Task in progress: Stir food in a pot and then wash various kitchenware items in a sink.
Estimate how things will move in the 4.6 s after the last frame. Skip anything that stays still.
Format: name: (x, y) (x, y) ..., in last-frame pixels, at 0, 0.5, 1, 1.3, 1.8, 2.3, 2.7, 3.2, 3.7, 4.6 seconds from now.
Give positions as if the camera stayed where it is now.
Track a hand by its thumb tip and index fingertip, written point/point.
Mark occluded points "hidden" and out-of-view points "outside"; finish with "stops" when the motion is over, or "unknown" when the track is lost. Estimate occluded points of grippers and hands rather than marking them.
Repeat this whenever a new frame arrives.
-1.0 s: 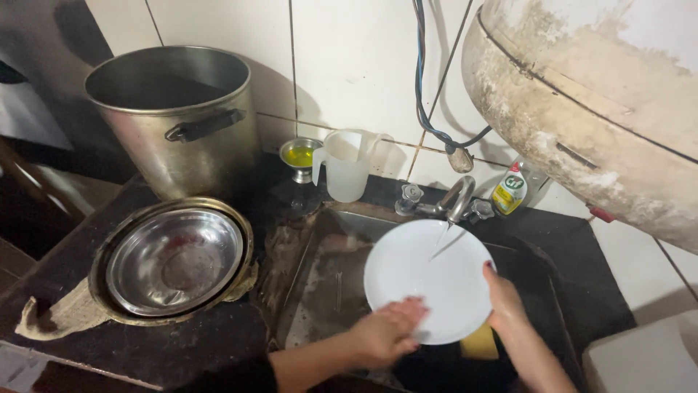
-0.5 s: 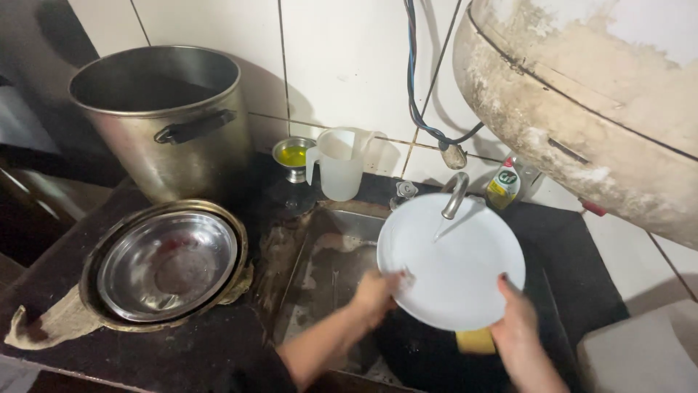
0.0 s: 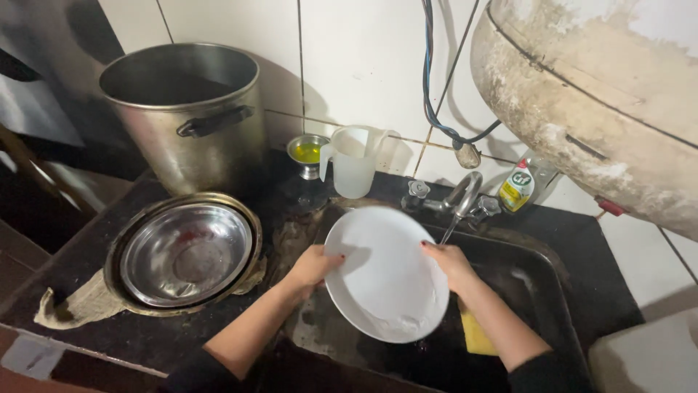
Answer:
white round plate: (386, 274) (430, 261) (391, 274) (378, 270) (302, 226) (330, 240) (204, 254) (195, 263) stops
stack of shallow metal bowls: (185, 254) (185, 254) (185, 254) (201, 243) (147, 185) (218, 172) (178, 227) (168, 241) (136, 257) (136, 257)
yellow sponge: (478, 332) (478, 332) (478, 332) (478, 332) (478, 332) (478, 332) (478, 332) (478, 332) (452, 313) (375, 260)
left hand: (346, 261)/(343, 258) (379, 287)/(381, 282) (316, 263)/(316, 263) (209, 277)/(217, 278) (151, 242)/(104, 190) (193, 214)/(181, 167) (148, 264)/(138, 260) (130, 268)/(80, 294) (358, 287)/(357, 283) (371, 289)/(373, 301)
right hand: (421, 244)/(424, 251) (480, 232)/(475, 227) (449, 258)/(448, 248) (448, 261)/(443, 247) (393, 197)/(404, 201) (400, 201)/(411, 202) (282, 222)/(276, 221) (427, 279)/(434, 269) (445, 316)/(458, 287) (393, 272)/(385, 261)

